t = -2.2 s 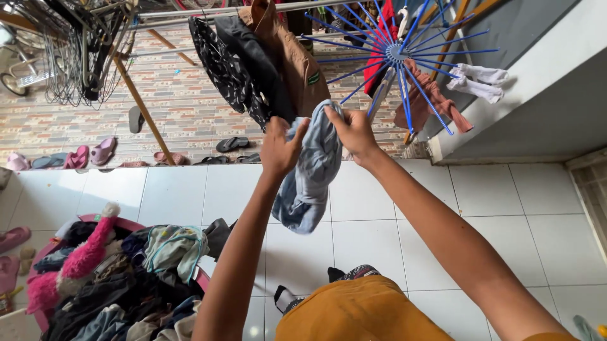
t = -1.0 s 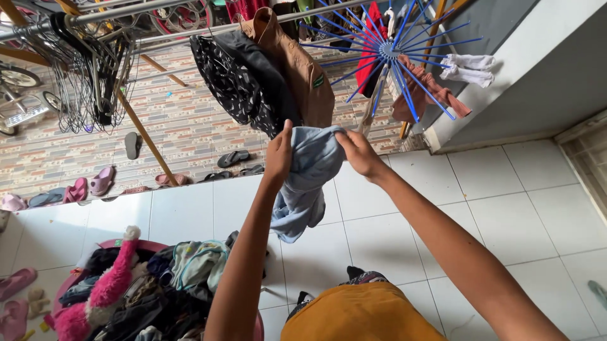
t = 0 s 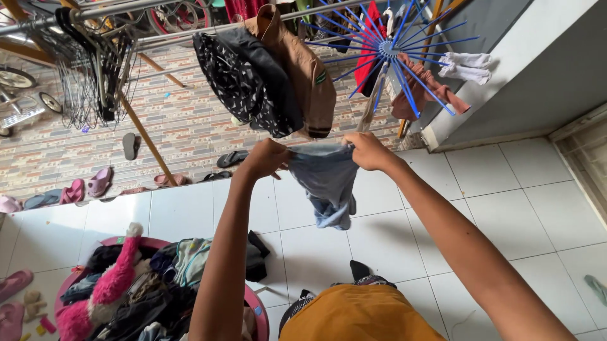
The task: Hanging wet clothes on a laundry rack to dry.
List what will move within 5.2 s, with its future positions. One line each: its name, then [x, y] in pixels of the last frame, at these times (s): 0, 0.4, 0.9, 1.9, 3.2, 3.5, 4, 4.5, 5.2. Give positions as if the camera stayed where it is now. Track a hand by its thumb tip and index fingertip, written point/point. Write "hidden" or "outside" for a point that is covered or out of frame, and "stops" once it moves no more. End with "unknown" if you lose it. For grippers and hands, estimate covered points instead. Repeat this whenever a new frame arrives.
light blue garment: [325, 182] [324, 162] [332, 155] [307, 166] [321, 161] [295, 181] [317, 185] [321, 157] [342, 178]
left hand: [290, 151]/[292, 161] [286, 114]/[295, 124] [321, 173]/[294, 135] [301, 113]/[304, 112] [279, 121]/[278, 131] [300, 109]/[302, 121] [271, 156]/[268, 162] [304, 142]/[277, 123] [318, 110]/[319, 137]
right hand: [355, 149]/[344, 142] [347, 125]/[338, 134] [339, 102]/[335, 96] [309, 148]/[315, 158] [344, 126]/[358, 121] [312, 167]/[319, 146] [323, 129]/[334, 111] [346, 104]/[335, 111] [345, 136]/[352, 120]

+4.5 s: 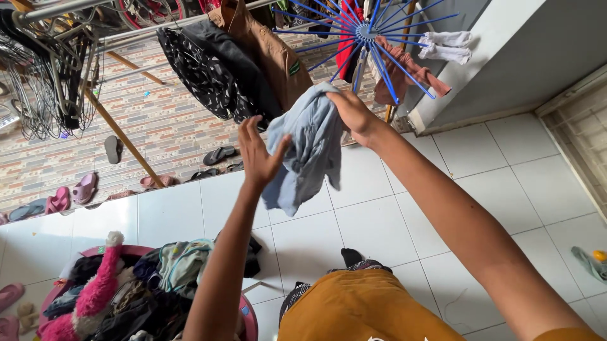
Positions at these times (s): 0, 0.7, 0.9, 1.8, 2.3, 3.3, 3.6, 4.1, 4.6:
light blue garment: [305, 150] [328, 169] [330, 162] [318, 165] [322, 168] [307, 158] [312, 171] [276, 193] [282, 174]
left hand: [287, 135]/[259, 118] [300, 103]/[302, 130] [311, 116]/[300, 118] [298, 144]/[291, 134] [312, 147]/[291, 121] [277, 155]/[274, 153] [274, 139]/[256, 144] [265, 138]/[258, 138] [234, 152]/[246, 138]
right hand: [326, 95]/[316, 102] [327, 126]/[333, 111] [344, 88]/[344, 111] [341, 121]/[336, 106] [329, 97]/[333, 100] [349, 121]/[348, 119] [357, 150]/[339, 123] [293, 149]/[279, 127] [281, 134]/[279, 125]

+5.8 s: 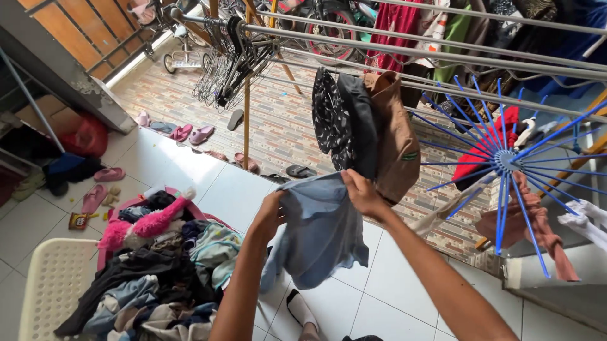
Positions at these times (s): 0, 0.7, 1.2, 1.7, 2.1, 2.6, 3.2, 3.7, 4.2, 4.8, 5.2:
light blue garment: [318, 227] [297, 163] [281, 127] [266, 99] [268, 100] [282, 99] [290, 123] [296, 181] [327, 213] [372, 282] [395, 328]
thin wire hanger: hidden hidden hidden hidden [261, 65] [282, 63] [293, 111] [284, 143] [330, 199] [369, 243] [399, 273]
left hand: [286, 191]/[291, 197] [272, 138]/[269, 138] [263, 89]/[261, 82] [258, 72]/[258, 64] [263, 77]/[262, 64] [278, 94]/[276, 91] [292, 138]/[289, 138] [285, 156]/[295, 145] [339, 207]/[333, 180] [383, 255]/[381, 216] [412, 303]/[414, 251]
right hand: [338, 179]/[341, 180] [301, 122]/[307, 137] [278, 90]/[282, 85] [262, 73]/[266, 60] [264, 73]/[264, 61] [281, 65]/[283, 65] [284, 94]/[290, 97] [306, 133]/[303, 129] [343, 173]/[337, 167] [398, 225]/[397, 213] [424, 237]/[425, 241]

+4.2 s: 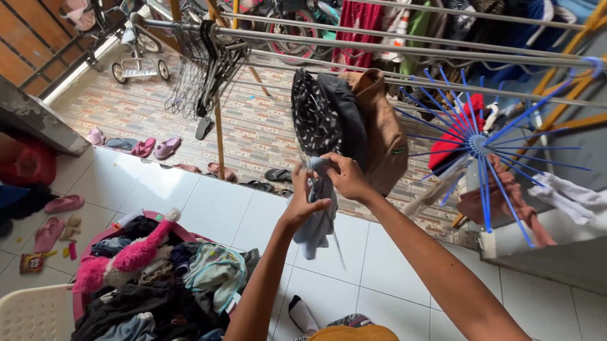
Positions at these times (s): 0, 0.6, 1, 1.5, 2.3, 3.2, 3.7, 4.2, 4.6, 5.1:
light blue garment: [316, 208] [367, 269] [394, 307] [392, 294] [380, 304] [408, 271] [423, 277] [425, 273] [433, 277] [443, 276]
thin wire hanger: [317, 194] [360, 232] [391, 256] [422, 271] hidden [492, 223] [460, 238] [455, 241] [449, 234] [469, 246]
left hand: [327, 202]/[317, 175] [375, 242]/[368, 205] [407, 282]/[403, 233] [421, 267]/[407, 223] [402, 256]/[409, 224] [380, 239]/[357, 230] [410, 218]/[402, 209] [401, 193]/[403, 198] [394, 210]/[391, 206] [417, 190]/[439, 220]
right hand: [326, 167]/[319, 162] [386, 211]/[383, 200] [410, 219]/[412, 222] [431, 278]/[412, 242] [390, 265]/[408, 245] [468, 234]/[485, 216] [496, 278]/[487, 248] [496, 284]/[486, 258] [523, 280]/[504, 260] [508, 284]/[498, 262]

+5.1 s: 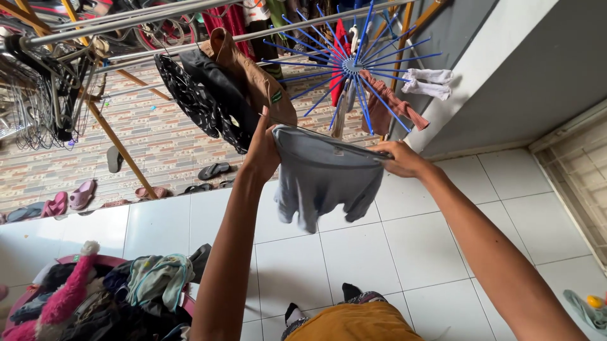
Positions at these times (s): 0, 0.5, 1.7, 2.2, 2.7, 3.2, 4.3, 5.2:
light blue garment: [325, 175] [311, 185] [261, 193] [272, 194] [266, 198] [230, 197] [241, 198] [263, 200]
thin wire hanger: [332, 142] [343, 155] [314, 156] [313, 161] [304, 163] [276, 163] [257, 168] [247, 165]
left hand: [265, 109]/[298, 129] [262, 106]/[280, 128] [255, 132]/[248, 135] [253, 134]/[246, 140] [275, 141]/[270, 155] [302, 135]/[275, 146] [270, 119]/[266, 136] [232, 143]/[227, 156]
right hand: [375, 161]/[365, 150] [365, 171]/[360, 157] [356, 158]/[362, 177] [354, 172]/[365, 185] [328, 157]/[346, 182] [310, 159]/[323, 188] [294, 191]/[298, 186] [332, 168]/[339, 170]

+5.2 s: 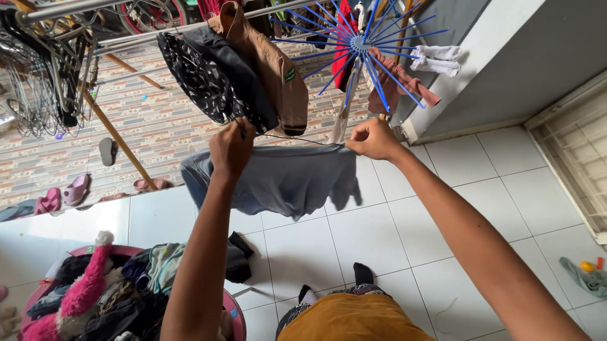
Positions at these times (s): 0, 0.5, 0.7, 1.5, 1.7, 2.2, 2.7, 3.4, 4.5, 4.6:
light blue garment: [280, 178] [282, 176] [287, 173] [302, 174] [295, 173] [286, 166] [301, 175] [320, 182] [331, 163] [329, 162]
thin wire hanger: [264, 142] [272, 141] [278, 140] [293, 139] [292, 138] [273, 143] [297, 143] [328, 143] [337, 129] [338, 130]
left hand: [247, 119]/[243, 134] [280, 125]/[270, 134] [287, 125]/[263, 137] [271, 105]/[259, 135] [269, 114]/[257, 137] [288, 134]/[278, 146] [310, 129]/[298, 138] [268, 169]/[258, 164] [277, 150]/[272, 162] [274, 144]/[270, 158]
right hand: [348, 144]/[355, 147] [357, 125]/[365, 131] [361, 128]/[360, 133] [346, 134]/[343, 142] [344, 133]/[340, 135] [338, 127]/[346, 132] [307, 139]/[301, 117] [316, 90]/[342, 111] [329, 72]/[349, 94] [326, 75]/[341, 98]

